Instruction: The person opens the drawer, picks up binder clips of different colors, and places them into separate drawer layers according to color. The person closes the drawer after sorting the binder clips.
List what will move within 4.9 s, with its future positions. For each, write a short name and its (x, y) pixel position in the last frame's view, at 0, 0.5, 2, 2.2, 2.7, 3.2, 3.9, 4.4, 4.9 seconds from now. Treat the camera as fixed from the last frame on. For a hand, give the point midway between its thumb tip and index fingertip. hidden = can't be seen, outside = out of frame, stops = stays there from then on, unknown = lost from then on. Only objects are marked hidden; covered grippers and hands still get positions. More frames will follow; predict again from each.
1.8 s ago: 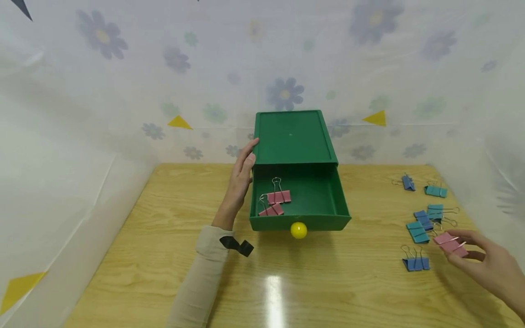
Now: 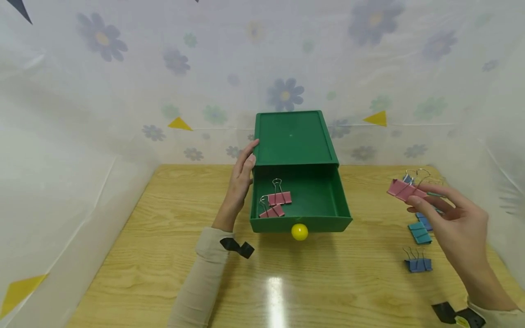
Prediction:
pink binder clip: (406, 190) (388, 186) (315, 194) (309, 195) (304, 195) stops
right hand: (419, 196) (403, 189) (324, 190) (318, 190) (313, 191) (314, 192) (326, 197) (320, 229) (306, 240)

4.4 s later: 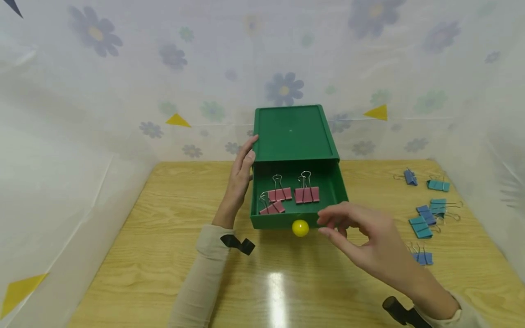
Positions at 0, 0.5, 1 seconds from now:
right hand: (321, 225) (307, 236) (300, 231)

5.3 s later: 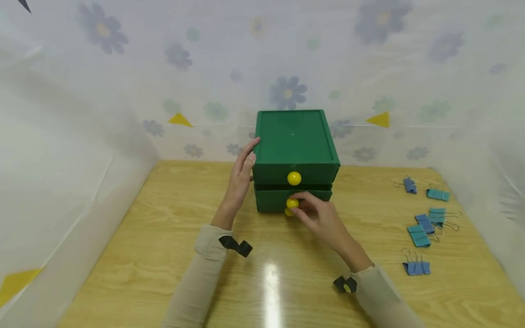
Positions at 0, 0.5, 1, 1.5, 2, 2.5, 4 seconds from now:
green drawer with yellow knob: (294, 197) (294, 205) (296, 213) stops
right hand: (293, 206) (293, 226) (296, 246) (296, 248) (304, 246) (355, 236) (417, 264)

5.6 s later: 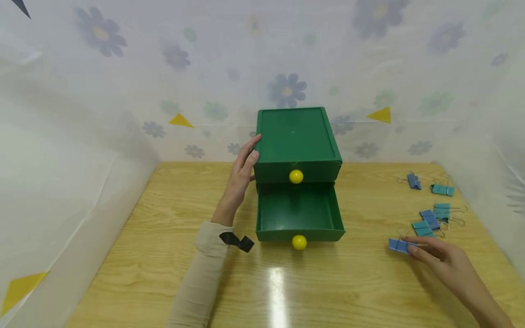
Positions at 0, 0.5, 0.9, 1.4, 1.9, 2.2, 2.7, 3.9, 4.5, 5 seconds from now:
blue binder clip: (401, 246) (385, 229) (372, 221) (355, 215) (330, 209) (314, 208) (291, 211) (273, 222) stops
right hand: (409, 243) (394, 228) (382, 221) (367, 212) (342, 207) (325, 207) (300, 210) (279, 219) (283, 214) (302, 207)

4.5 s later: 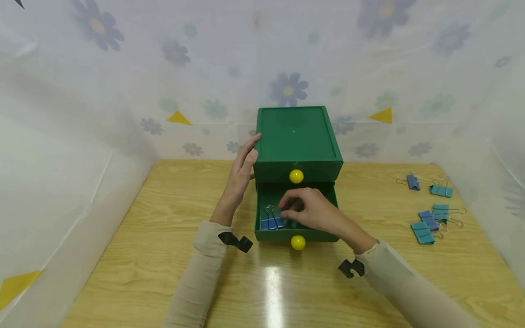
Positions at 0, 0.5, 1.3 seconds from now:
right hand: (283, 214) (302, 207) (344, 192)

